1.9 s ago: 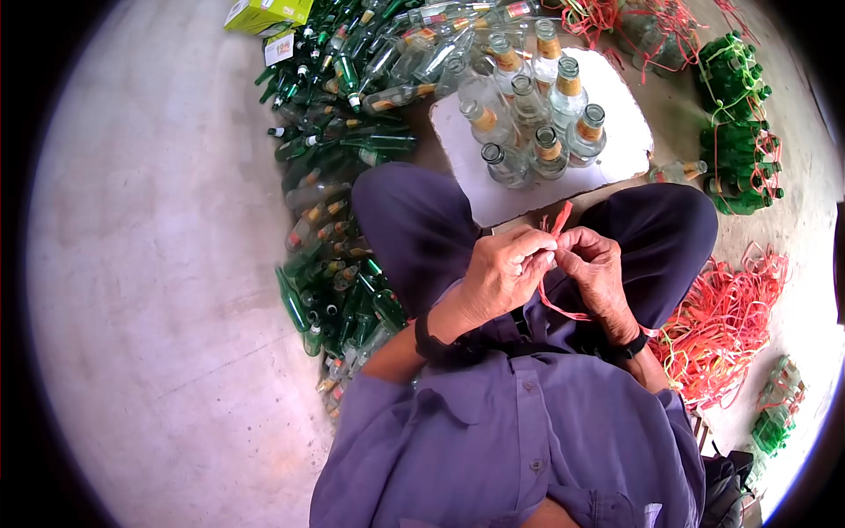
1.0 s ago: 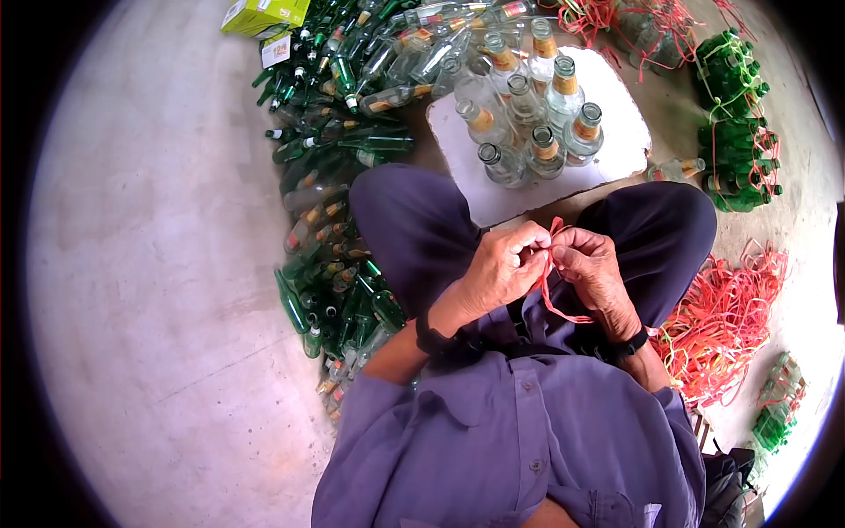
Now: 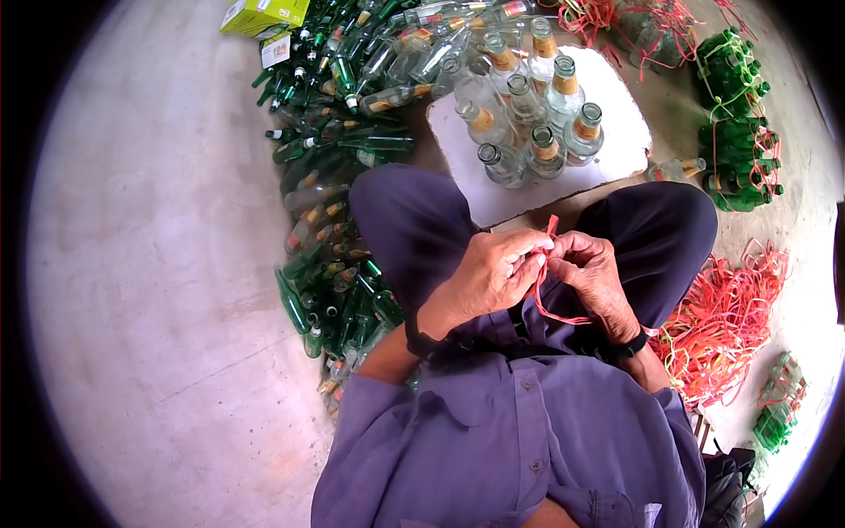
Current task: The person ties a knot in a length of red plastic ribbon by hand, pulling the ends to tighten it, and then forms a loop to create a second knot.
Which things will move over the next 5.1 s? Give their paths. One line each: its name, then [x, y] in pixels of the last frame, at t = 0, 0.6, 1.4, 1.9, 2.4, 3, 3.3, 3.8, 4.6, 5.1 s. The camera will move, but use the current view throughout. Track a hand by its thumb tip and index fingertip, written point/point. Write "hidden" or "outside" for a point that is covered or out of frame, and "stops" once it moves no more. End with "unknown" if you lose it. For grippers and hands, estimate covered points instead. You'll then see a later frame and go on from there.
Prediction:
red plastic ribbon: [544, 264] [544, 267] [540, 272] [537, 274] [536, 274] [535, 271] [535, 269] [542, 261] [544, 253] [545, 247]
left hand: [539, 253]/[547, 242] [537, 246]/[541, 238] [530, 261]/[533, 256] [527, 256]/[534, 258] [527, 260]/[533, 262] [529, 251]/[530, 255] [533, 246]/[532, 248] [536, 246]/[533, 239] [532, 248]/[532, 244] [518, 232]/[521, 213]
right hand: [550, 260]/[552, 258] [548, 257]/[552, 258] [545, 259]/[548, 258] [543, 262]/[545, 260] [544, 265]/[545, 264] [541, 265]/[543, 263] [543, 260]/[545, 260] [547, 250]/[547, 251] [551, 241]/[552, 246] [553, 238]/[553, 240]

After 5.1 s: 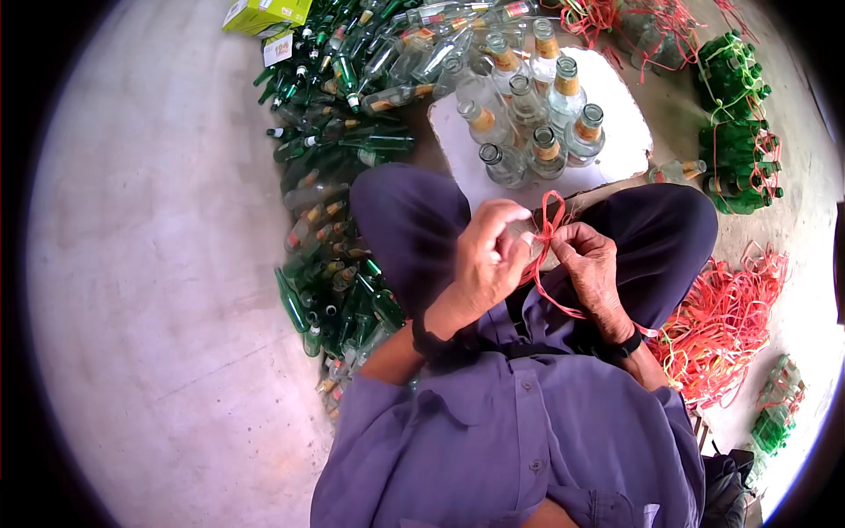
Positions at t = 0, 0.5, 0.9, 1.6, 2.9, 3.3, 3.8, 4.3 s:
left hand: [519, 232]/[522, 212] [541, 241]/[540, 234] [543, 240]/[542, 234] [538, 248]/[537, 240] [538, 250]/[539, 245] [534, 245]/[535, 241] [535, 249]/[534, 244] [539, 246]/[540, 240]

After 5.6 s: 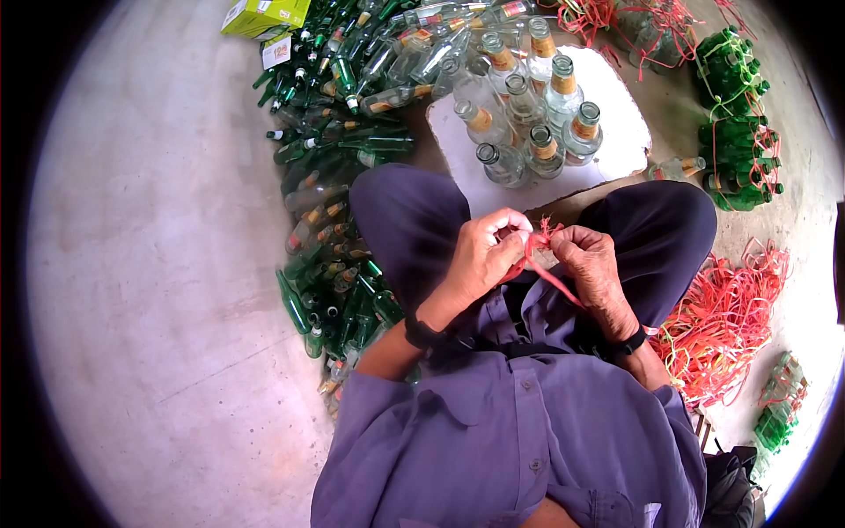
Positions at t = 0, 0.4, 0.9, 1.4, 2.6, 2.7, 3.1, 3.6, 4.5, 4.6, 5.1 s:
red plastic ribbon: [531, 251] [537, 245] [537, 243] [533, 261] [541, 264] [543, 266] [549, 259] [549, 258] [544, 270] [544, 270] [539, 283]
left hand: [522, 232]/[525, 231] [544, 243]/[540, 226] [525, 238]/[526, 232] [524, 244]/[529, 237] [476, 287]/[482, 276] [491, 280]/[495, 263] [540, 267]/[534, 234] [531, 277]/[523, 279] [520, 310]/[507, 306] [519, 297]/[505, 293] [536, 258]/[535, 242]
right hand: [554, 237]/[552, 248] [554, 234]/[552, 246] [548, 238]/[546, 246] [551, 236]/[551, 245] [573, 236]/[579, 235] [573, 242]/[579, 242] [555, 248]/[561, 250] [568, 233]/[569, 232] [570, 228]/[565, 233] [565, 232]/[563, 237] [549, 244]/[546, 249]

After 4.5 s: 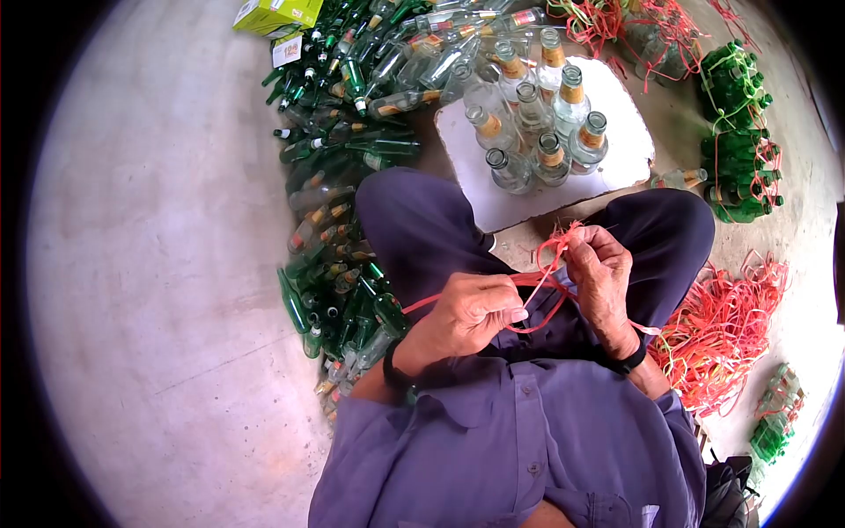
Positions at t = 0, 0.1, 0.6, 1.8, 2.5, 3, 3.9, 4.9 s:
red plastic ribbon: [549, 273] [549, 273] [544, 286] [538, 286] [536, 289] [539, 287] [532, 287] [543, 275]
left hand: [525, 312]/[512, 308] [525, 298]/[511, 295] [542, 262]/[541, 245] [540, 254]/[540, 250] [534, 256]/[534, 253] [536, 256]/[536, 257] [536, 248]/[538, 246] [518, 243]/[514, 225]
right hand: [575, 233]/[570, 238] [570, 237]/[568, 242] [554, 249]/[552, 253] [551, 252]/[551, 258] [548, 253]/[548, 257] [549, 253]/[554, 257] [547, 254]/[551, 259] [558, 255]/[565, 261]

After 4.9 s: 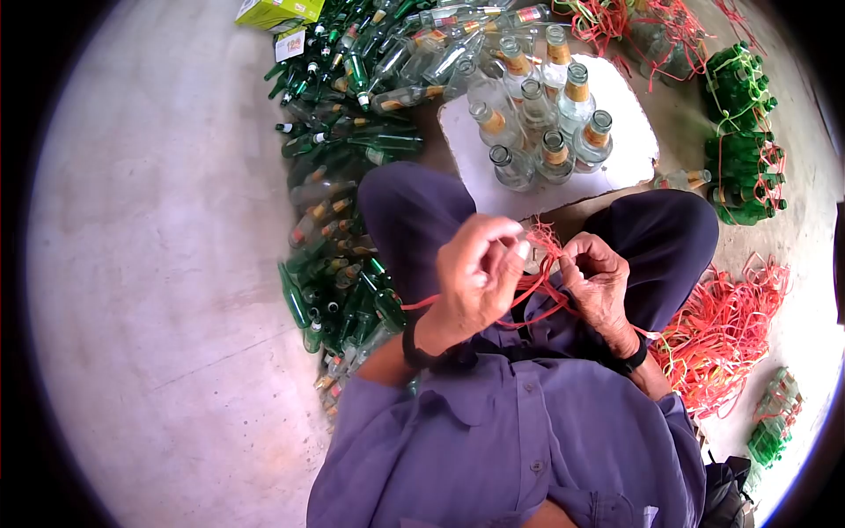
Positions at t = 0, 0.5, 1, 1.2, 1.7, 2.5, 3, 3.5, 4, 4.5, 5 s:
left hand: [521, 242]/[517, 224] [541, 257]/[544, 246] [527, 242]/[526, 238] [534, 243]/[530, 239] [538, 253]/[542, 249] [542, 254]/[541, 250] [544, 252]/[544, 247] [538, 252]/[539, 249] [542, 247]/[545, 237] [539, 251]/[544, 246] [539, 254]/[540, 253]
right hand: [560, 254]/[567, 260] [556, 257]/[563, 262] [554, 263]/[560, 267] [556, 256]/[561, 259] [557, 248]/[556, 255] stops

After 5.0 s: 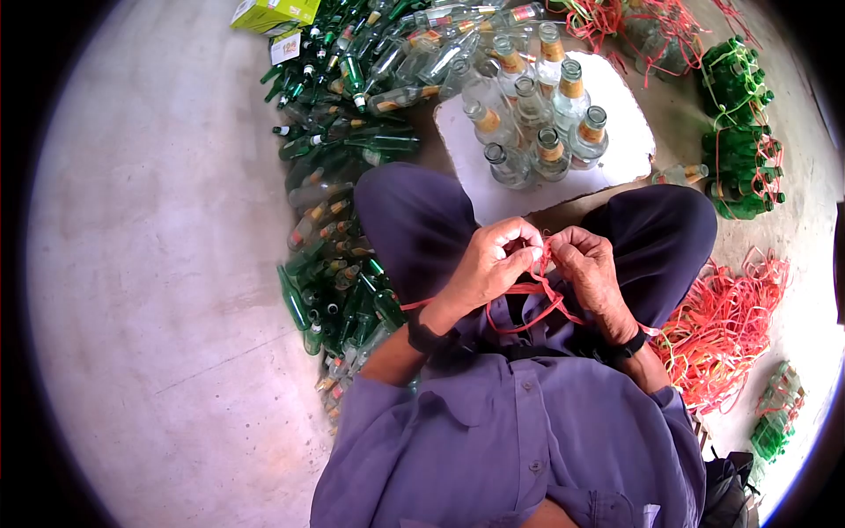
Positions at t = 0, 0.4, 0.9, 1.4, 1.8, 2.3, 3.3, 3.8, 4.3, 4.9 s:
left hand: [536, 252]/[536, 251] [532, 248]/[531, 244] [539, 245]/[540, 238] [536, 232]/[537, 233] [534, 232]/[536, 235] [530, 227]/[529, 233] [536, 229]/[538, 237] stops
right hand: [555, 240]/[548, 251] [557, 237]/[551, 247] [557, 234]/[550, 243] [559, 237]/[552, 249] [555, 238]/[551, 242] [562, 233]/[561, 233] [556, 237]/[549, 235] [552, 237]/[550, 234] [552, 238]/[547, 241] [557, 236]/[552, 241]

